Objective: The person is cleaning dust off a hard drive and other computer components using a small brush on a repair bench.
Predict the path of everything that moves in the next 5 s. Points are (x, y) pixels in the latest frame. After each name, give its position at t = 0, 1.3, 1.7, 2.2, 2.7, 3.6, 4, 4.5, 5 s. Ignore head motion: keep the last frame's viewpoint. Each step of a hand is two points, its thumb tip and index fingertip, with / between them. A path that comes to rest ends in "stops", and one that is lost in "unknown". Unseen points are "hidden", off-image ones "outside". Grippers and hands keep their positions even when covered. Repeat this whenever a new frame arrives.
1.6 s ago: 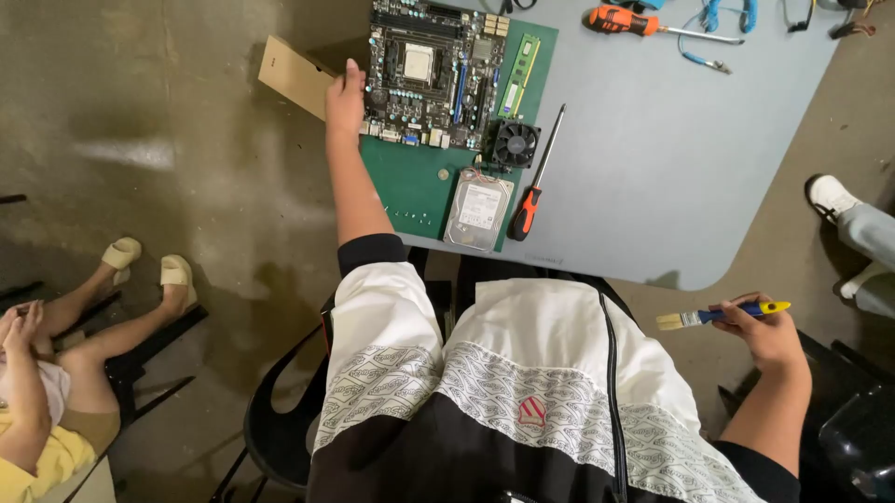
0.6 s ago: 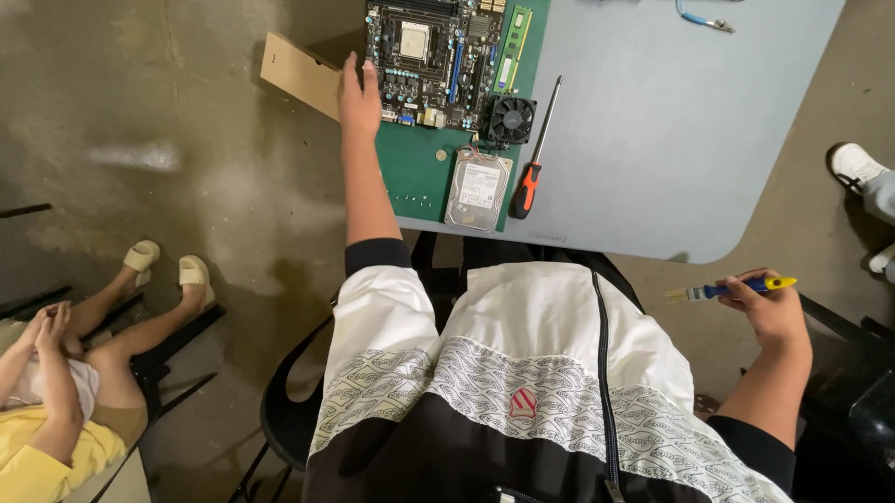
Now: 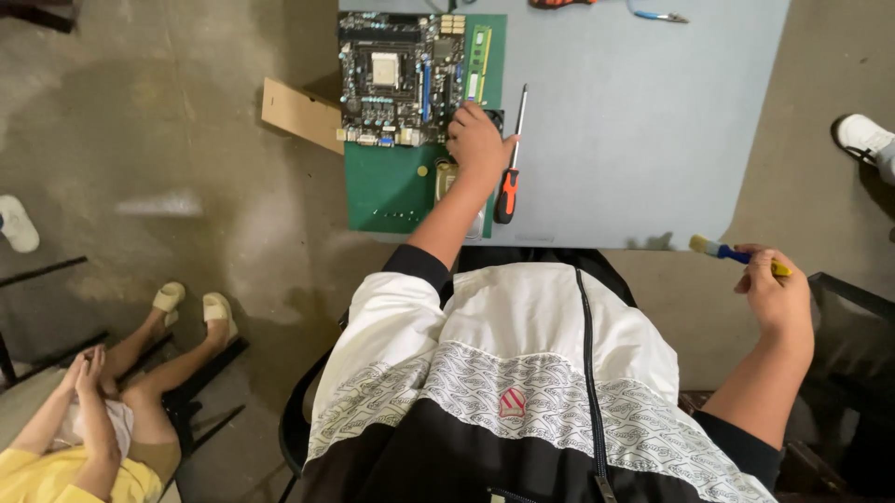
small paintbrush with blue and yellow handle: (737, 256) (791, 228) (792, 208) (768, 224) (748, 233) (787, 242) (801, 244) (823, 242) (842, 259)
CPU cooler with black fan and metal heatsink: (489, 123) (651, 173) (691, 196) (658, 197) (650, 207) (674, 202) (697, 203) (710, 193) (729, 193)
left hand: (521, 137)/(462, 102) (636, 154)/(665, 138) (702, 172)/(704, 179) (682, 213)/(670, 171) (680, 219)/(662, 187) (701, 186)/(687, 186) (723, 186)/(708, 189) (709, 161)/(710, 156) (750, 165)/(713, 158)
right hand: (765, 250)/(735, 253) (831, 226)/(811, 214) (813, 207)/(814, 195) (788, 222)/(793, 217) (767, 231)/(773, 227) (805, 243)/(806, 241) (822, 244)/(825, 243) (847, 239)/(854, 245) (841, 252)/(844, 261)

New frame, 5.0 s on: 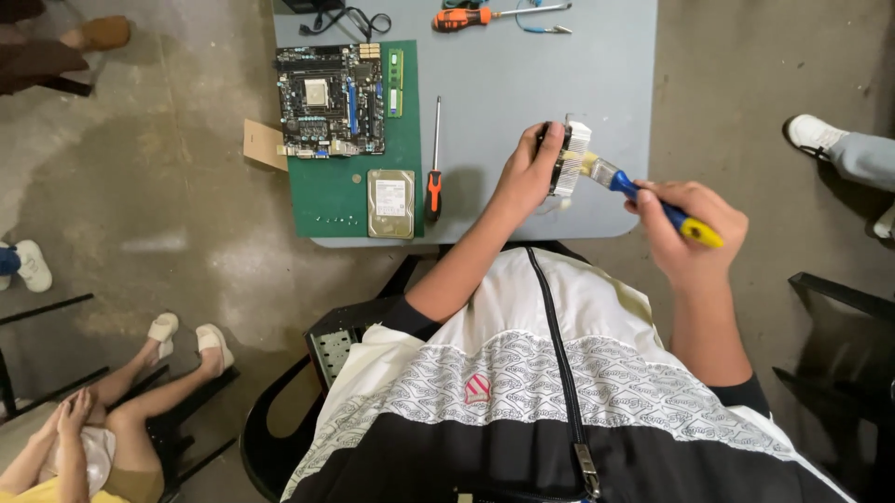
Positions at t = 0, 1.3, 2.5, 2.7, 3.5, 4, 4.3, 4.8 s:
small paintbrush with blue and yellow handle: (643, 197) (656, 192) (642, 200) (631, 193) (625, 191) (617, 190) (616, 188) (621, 183)
right hand: (640, 190)/(647, 199) (661, 182)/(662, 188) (665, 228)/(643, 197) (648, 224)/(629, 181) (615, 197)/(617, 189) (614, 192)/(614, 185) (612, 193)/(615, 184) (621, 191)/(611, 175)

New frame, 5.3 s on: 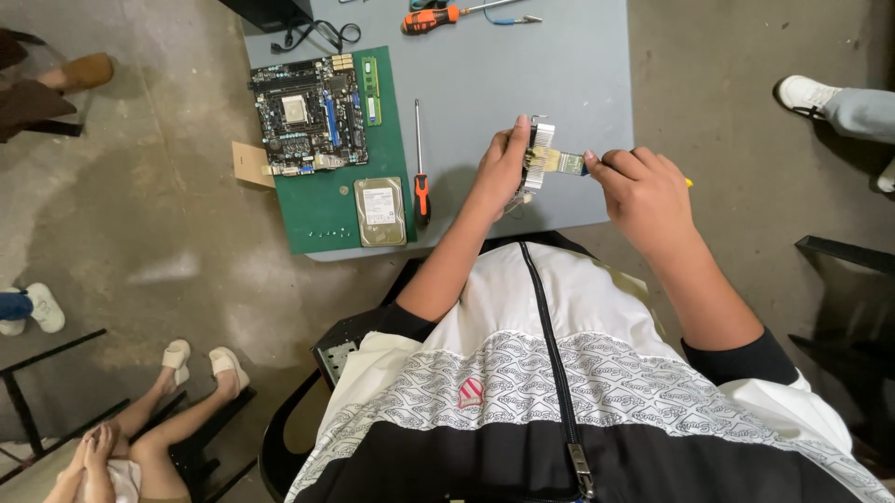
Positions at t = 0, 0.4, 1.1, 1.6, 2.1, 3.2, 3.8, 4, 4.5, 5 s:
small paintbrush with blue and yellow handle: (604, 168) (602, 166) (607, 182) (612, 184) (618, 179) (630, 179) (609, 186) (633, 164) (627, 166) (620, 181)
CPU cooler with black fan and metal heatsink: (536, 154) (532, 155) (542, 160) (543, 162) (551, 156) (551, 153) (550, 159) (551, 156) (544, 152) (551, 144)
left hand: (539, 112)/(530, 134) (532, 111)/(534, 139) (543, 121)/(533, 130) (538, 124)/(534, 135) (552, 120)/(546, 126) (552, 122)/(541, 123) (544, 123)/(544, 129) (546, 122)/(545, 123) (539, 122)/(537, 121) (543, 119)/(540, 115)
right hand: (603, 167)/(592, 166) (607, 169)/(600, 168) (601, 185)/(606, 190) (604, 186)/(606, 187) (609, 179)/(614, 184) (631, 183)/(626, 175) (605, 189)/(597, 176) (635, 166)/(628, 158) (629, 169)/(625, 165) (618, 181)/(618, 179)

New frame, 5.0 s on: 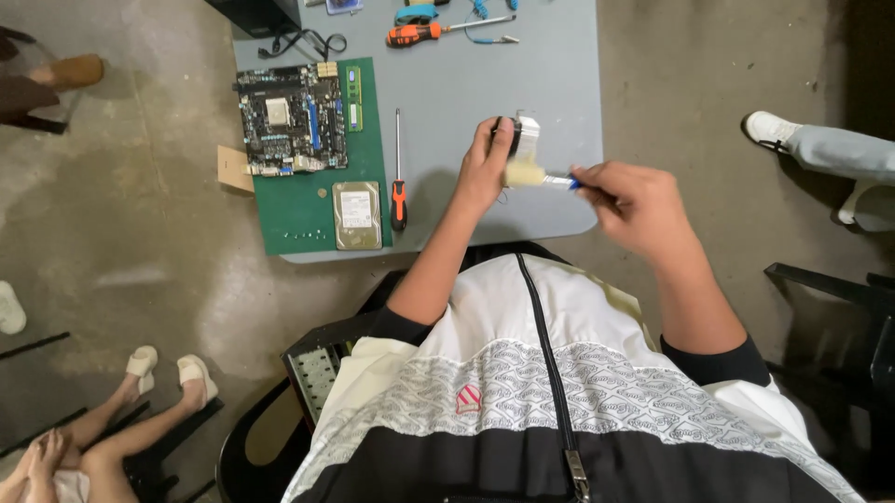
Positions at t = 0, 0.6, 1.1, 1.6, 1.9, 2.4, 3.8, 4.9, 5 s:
small paintbrush with blue and yellow handle: (579, 183) (625, 163) (617, 164) (580, 163) (548, 131) (497, 167) (477, 151) (479, 131) (485, 135)
CPU cooler with black fan and metal heatsink: (517, 148) (523, 162) (517, 156) (488, 155) (447, 148) (421, 163) (396, 148) (397, 129) (402, 133)
left hand: (509, 123)/(509, 122) (517, 184)/(523, 121) (511, 183)/(512, 113) (478, 180)/(485, 102) (439, 169)/(443, 99) (408, 183)/(421, 113) (378, 183)/(394, 91) (388, 162)/(396, 76) (394, 160)/(401, 81)
right hand: (578, 184)/(577, 182) (636, 168)/(624, 159) (628, 173)/(614, 161) (588, 169)/(581, 159) (553, 139)/(545, 128) (497, 174)/(490, 165) (474, 151)/(473, 163) (484, 133)/(480, 151) (487, 132)/(486, 150)

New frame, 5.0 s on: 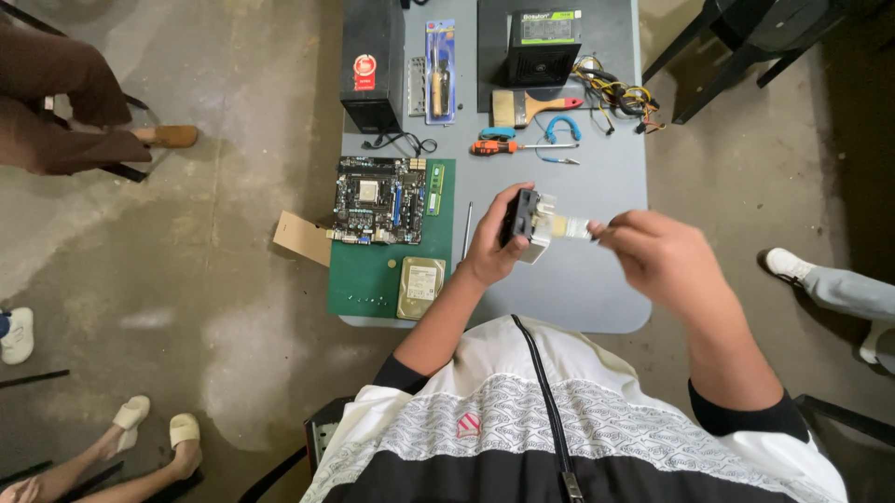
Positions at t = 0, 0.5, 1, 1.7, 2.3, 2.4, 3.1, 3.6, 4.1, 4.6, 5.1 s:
small paintbrush with blue and yellow handle: (604, 233) (604, 219) (601, 231) (607, 230) (603, 222) (605, 227) (602, 217) (584, 225) (604, 207) (594, 195) (600, 220)
CPU cooler with black fan and metal heatsink: (527, 224) (527, 222) (528, 218) (527, 220) (521, 210) (523, 213) (525, 212) (560, 232) (567, 222) (534, 209) (529, 207)
left hand: (523, 243)/(528, 185) (521, 237)/(530, 183) (524, 232)/(530, 179) (520, 240)/(532, 178) (505, 227)/(526, 171) (510, 227)/(528, 176) (512, 230)/(531, 168) (562, 289)/(561, 191) (544, 281)/(522, 161) (528, 215)/(527, 162) (524, 232)/(530, 170)
right hand: (605, 231)/(603, 246) (608, 222)/(602, 231) (607, 233)/(597, 247) (612, 229)/(607, 243) (605, 231)/(600, 236) (603, 230)/(606, 235) (607, 225)/(598, 235) (602, 220)/(570, 222) (581, 243)/(583, 196) (608, 208)/(590, 176) (624, 224)/(588, 214)

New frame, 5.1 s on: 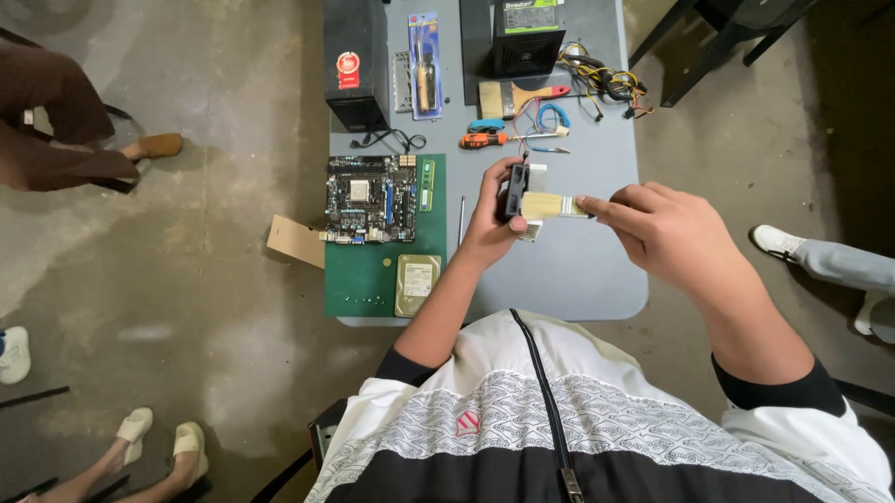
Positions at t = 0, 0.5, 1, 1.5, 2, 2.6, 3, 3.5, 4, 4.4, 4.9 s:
small paintbrush with blue and yellow handle: (593, 208) (592, 207) (591, 214) (604, 200) (593, 210) (595, 218) (597, 211) (597, 223) (601, 229) (616, 201) (583, 232)
CPU cooler with black fan and metal heatsink: (522, 198) (523, 203) (523, 205) (523, 206) (521, 207) (523, 211) (523, 208) (526, 221) (528, 222) (521, 217) (517, 214)
left hand: (517, 224)/(521, 161) (517, 234)/(522, 166) (530, 239)/(524, 171) (528, 238)/(522, 174) (520, 242)/(522, 173) (531, 256)/(521, 174) (523, 256)/(521, 170) (533, 258)/(525, 186) (526, 257)/(525, 187) (521, 256)/(520, 189) (511, 268)/(515, 180)
right hand: (617, 211)/(581, 203) (621, 208)/(582, 205) (616, 218)/(578, 212) (629, 208)/(596, 198) (620, 210)/(583, 209) (603, 218)/(599, 230) (608, 212)/(599, 224) (604, 226)/(599, 231) (608, 230)/(606, 238) (632, 201)/(606, 201) (588, 230)/(576, 238)

